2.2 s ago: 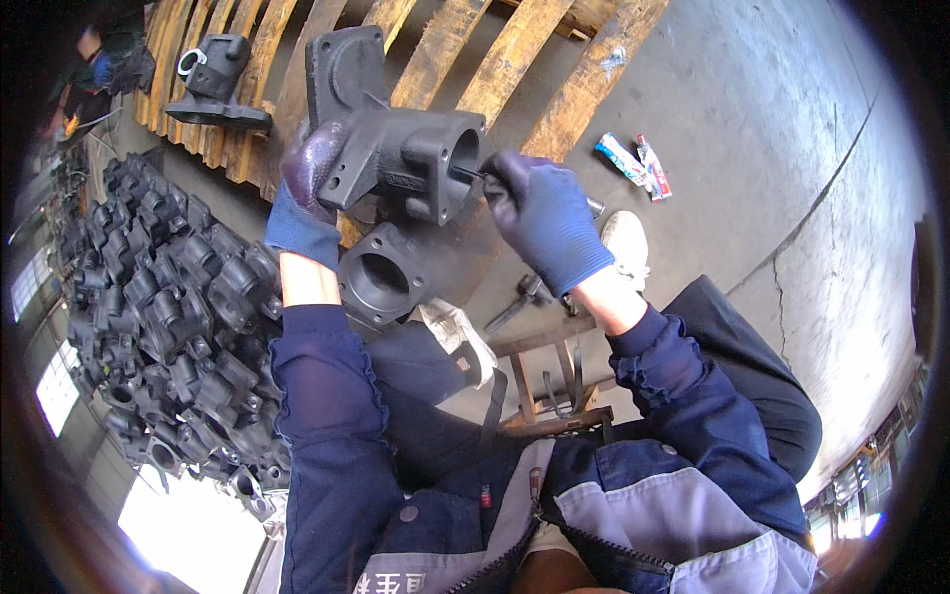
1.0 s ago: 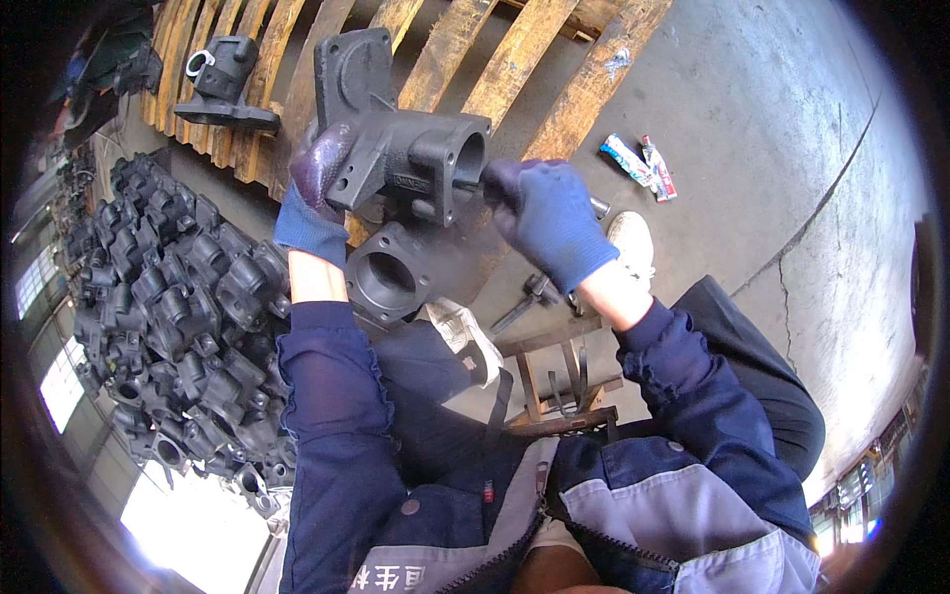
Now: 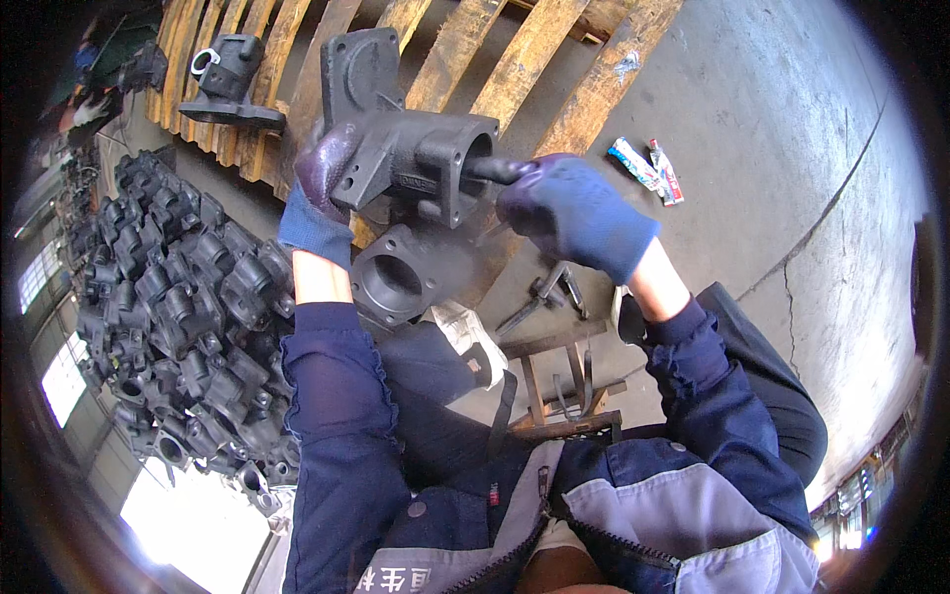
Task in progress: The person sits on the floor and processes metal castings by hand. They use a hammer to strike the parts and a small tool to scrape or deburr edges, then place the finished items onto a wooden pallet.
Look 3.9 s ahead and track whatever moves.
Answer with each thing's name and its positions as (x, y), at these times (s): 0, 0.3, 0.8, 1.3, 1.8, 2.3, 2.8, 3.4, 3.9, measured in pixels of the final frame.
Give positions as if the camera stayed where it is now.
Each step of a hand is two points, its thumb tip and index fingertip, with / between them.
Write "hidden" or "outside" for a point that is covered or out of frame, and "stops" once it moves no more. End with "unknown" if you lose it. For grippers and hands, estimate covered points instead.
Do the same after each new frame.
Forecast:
dark gray flanged metal casting: (402, 144) (402, 142) (400, 143) (404, 142) (407, 140) (414, 126) (418, 120) (408, 129) (410, 128)
small flat metal scraper: (482, 174) (477, 183) (472, 187) (476, 179) (489, 161) (618, 358) (506, 156) (465, 181) (481, 162)
left hand: (339, 130)/(354, 113) (343, 133)/(356, 116) (345, 137)/(357, 119) (347, 129)/(362, 113) (359, 138)/(363, 118) (353, 134)/(357, 114) (354, 131)/(357, 110) (351, 138)/(353, 117) (350, 137)/(352, 116)
right hand: (531, 218)/(512, 208) (529, 202)/(522, 203) (524, 225)/(510, 224) (535, 200)/(528, 201) (541, 213)/(528, 206) (658, 363)/(654, 363) (563, 210)/(558, 206) (500, 228)/(469, 215) (534, 190)/(525, 190)

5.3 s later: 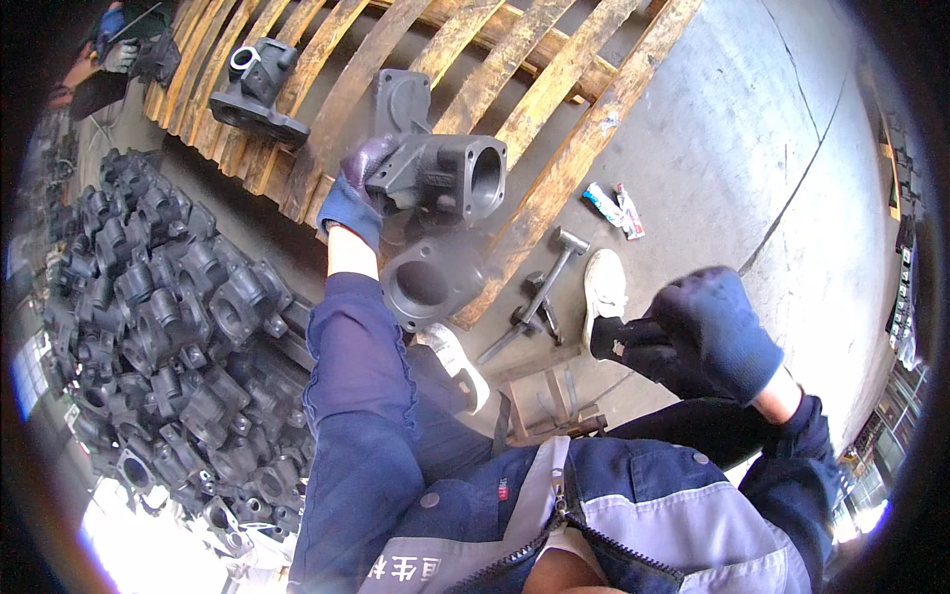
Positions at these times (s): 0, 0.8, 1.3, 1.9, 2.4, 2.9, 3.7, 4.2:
dark gray flanged metal casting: (429, 159) (432, 152) (437, 151) (355, 8) outside outside stops
dark gray flanged metal casting: (433, 276) (433, 276) (433, 276) (433, 276) (433, 276) (433, 276) (407, 224) (281, 527)
small flat metal scraper: hidden (653, 235) (659, 240) (642, 270) (644, 213) (557, 188) (491, 152) (560, 120)
left hand: (377, 159)/(377, 146) (331, 130)/(328, 116) (433, 119)/(427, 118) (331, 4)/outside (213, 158)/(210, 141) (373, 256)/(374, 266) (346, 218)/(361, 223) (199, 378)/(217, 312)
right hand: (661, 340)/(673, 327) (659, 282)/(665, 274) (660, 300)/(669, 290) (665, 310)/(678, 284) (651, 222)/(648, 222) (555, 215)/(543, 203) (477, 171)/(469, 173) (531, 178)/(515, 192)

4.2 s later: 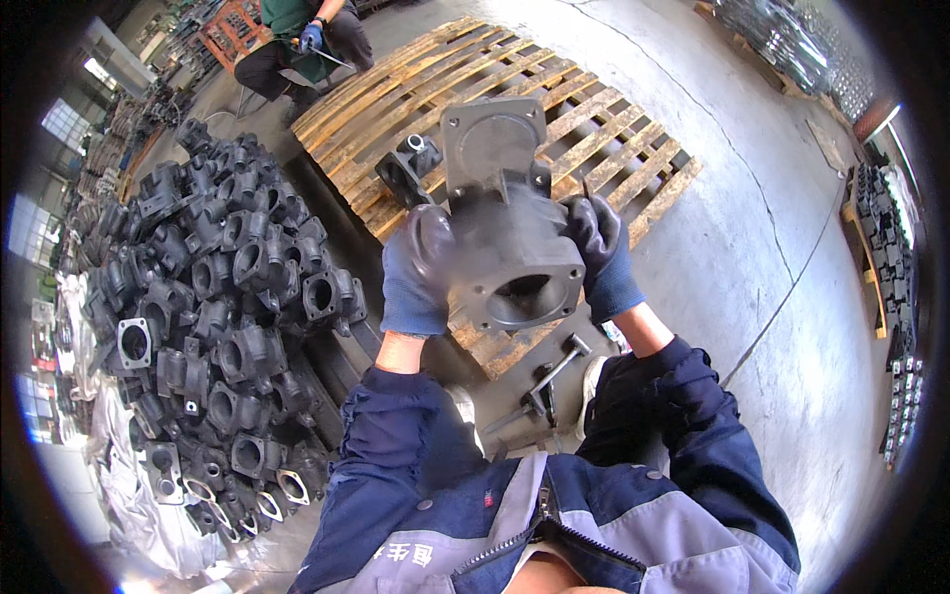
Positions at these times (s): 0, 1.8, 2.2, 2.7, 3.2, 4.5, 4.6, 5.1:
dark gray flanged metal casting: (508, 223) (505, 250) (525, 278) (528, 316) (545, 225) (512, 275) (504, 297) (492, 374)
small flat metal scraper: (586, 192) (562, 235) (578, 226) (599, 214) (625, 199) hidden hidden hidden
left hand: (437, 217)/(438, 215) (448, 235)/(445, 236) (497, 258)/(493, 244) (512, 286)/(494, 301) (484, 222)/(474, 180) (456, 253)/(463, 262) (452, 272)/(455, 287) (472, 336)/(462, 357)
right hand: (578, 202)/(570, 218) (558, 240)/(541, 258) (565, 282)/(551, 287) (569, 321)/(551, 324) (613, 211)/(596, 219) (556, 266)/(536, 273) (545, 290)/(527, 302) (530, 375)/(516, 389)

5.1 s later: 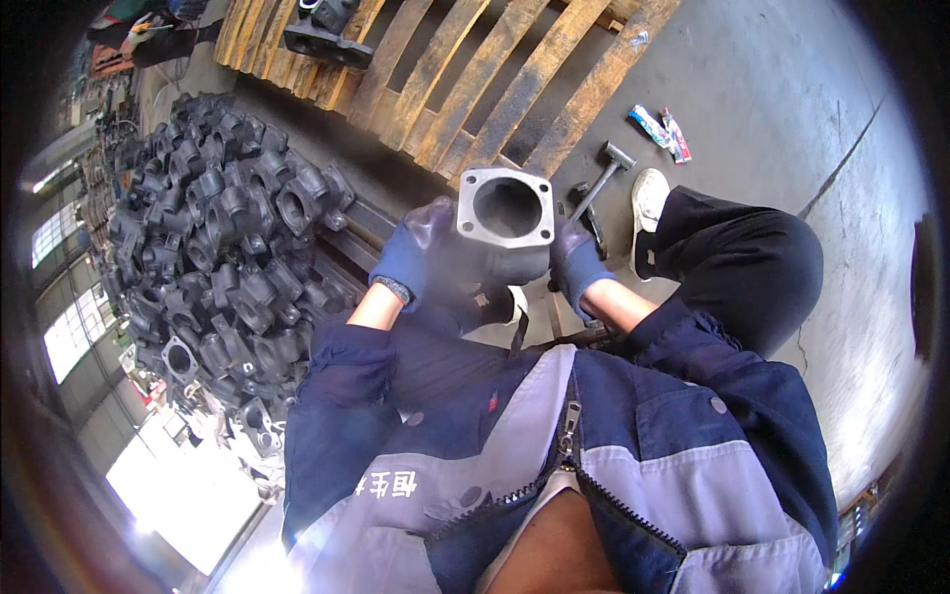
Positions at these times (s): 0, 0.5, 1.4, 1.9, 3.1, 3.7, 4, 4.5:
dark gray flanged metal casting: (500, 230) (498, 233) (504, 214) (514, 190) (508, 156) (492, 160) (497, 172) (491, 165)
small flat metal scraper: hidden hidden hidden hidden hidden (553, 163) (552, 191) (533, 177)
left hand: (449, 203)/(455, 223) (444, 203)/(450, 220) (450, 190)/(470, 188) (422, 193)/(447, 185) (388, 142)/(455, 164) (429, 148)/(450, 163) (444, 162)/(468, 169) (411, 163)/(440, 166)
right hand: (550, 220)/(538, 240) (547, 232)/(533, 248) (562, 206)/(550, 219) (597, 186)/(574, 186) (604, 139)/(575, 151) (555, 177)/(547, 178) (527, 204)/(537, 184) (493, 191)/(518, 180)

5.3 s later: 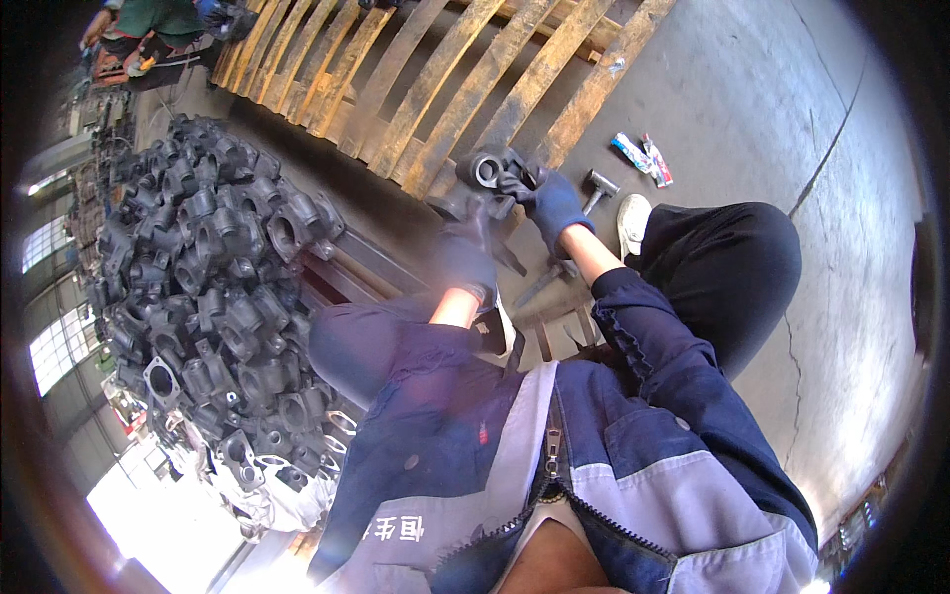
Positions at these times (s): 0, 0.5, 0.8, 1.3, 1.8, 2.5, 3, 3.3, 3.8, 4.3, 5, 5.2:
dark gray flanged metal casting: (481, 193) (484, 198) (480, 203) hidden hidden hidden hidden hidden hidden hidden (472, 227) (476, 201)
small flat metal scraper: (520, 172) (582, 165) (591, 165) (575, 202) (529, 290) (505, 287) (500, 290) (498, 292) (626, 90) (624, 75) (603, 92) (573, 158)
left hand: (476, 201)/(464, 230) (445, 185)/(466, 186) (430, 191)/(456, 186) unknown
right hand: (503, 185)/(523, 183) (563, 174)/(560, 181) (571, 173)/(562, 187) (557, 204)/(564, 220) (532, 294)/(526, 296) (522, 298)/(513, 291) (516, 320)/(513, 298) (518, 304)/(513, 288) (628, 104)/(627, 99) (630, 85)/(629, 79) (617, 101)/(602, 97) (592, 177)/(575, 168)

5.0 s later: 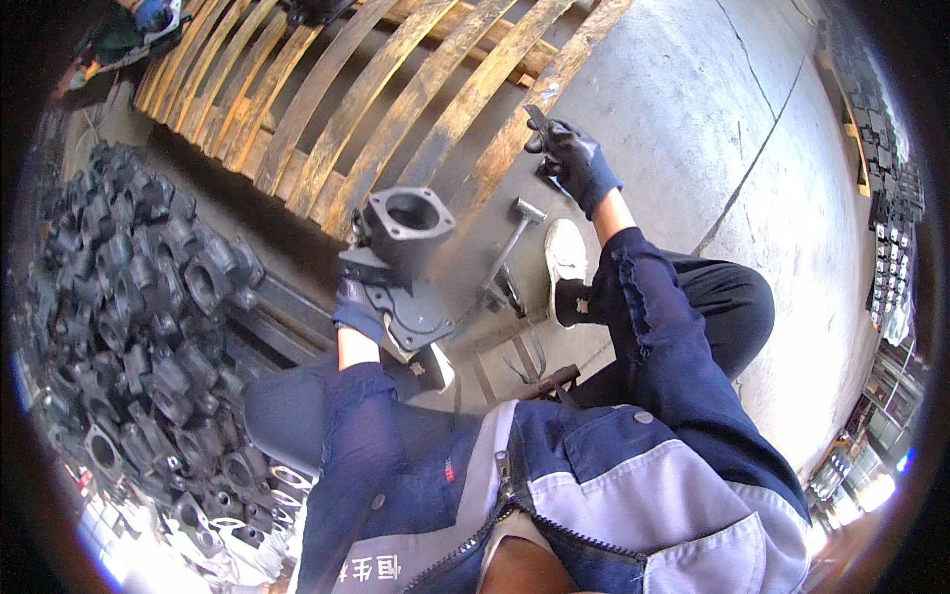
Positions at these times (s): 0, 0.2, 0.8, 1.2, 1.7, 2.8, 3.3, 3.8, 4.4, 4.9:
dark gray flanged metal casting: (398, 264) (402, 237) (406, 252) (402, 253) (404, 253) (403, 253) (424, 216) (394, 250) (406, 233) (398, 220)
small flat metal scraper: (537, 119) (508, 193) (441, 323) (435, 324) (433, 320) (439, 325) (554, 217) (540, 216) (540, 230) (530, 234)
left hand: (339, 252)/(371, 242) (338, 247)/(370, 237) (341, 252)/(372, 243) (338, 250)/(370, 242) (340, 250)/(372, 243) (344, 252)/(374, 247) (402, 206)/(398, 212) (460, 252)/(444, 241) (362, 265)/(351, 265) (336, 218)/(343, 214)
right hand: (552, 129)/(536, 124) (529, 213)/(510, 202) (461, 331)/(449, 319) (472, 335)/(452, 323) (466, 334)/(448, 317) (463, 345)/(446, 325) (550, 236)/(537, 225) (526, 236)/(519, 226) (520, 245)/(517, 246) (516, 249)/(508, 246)

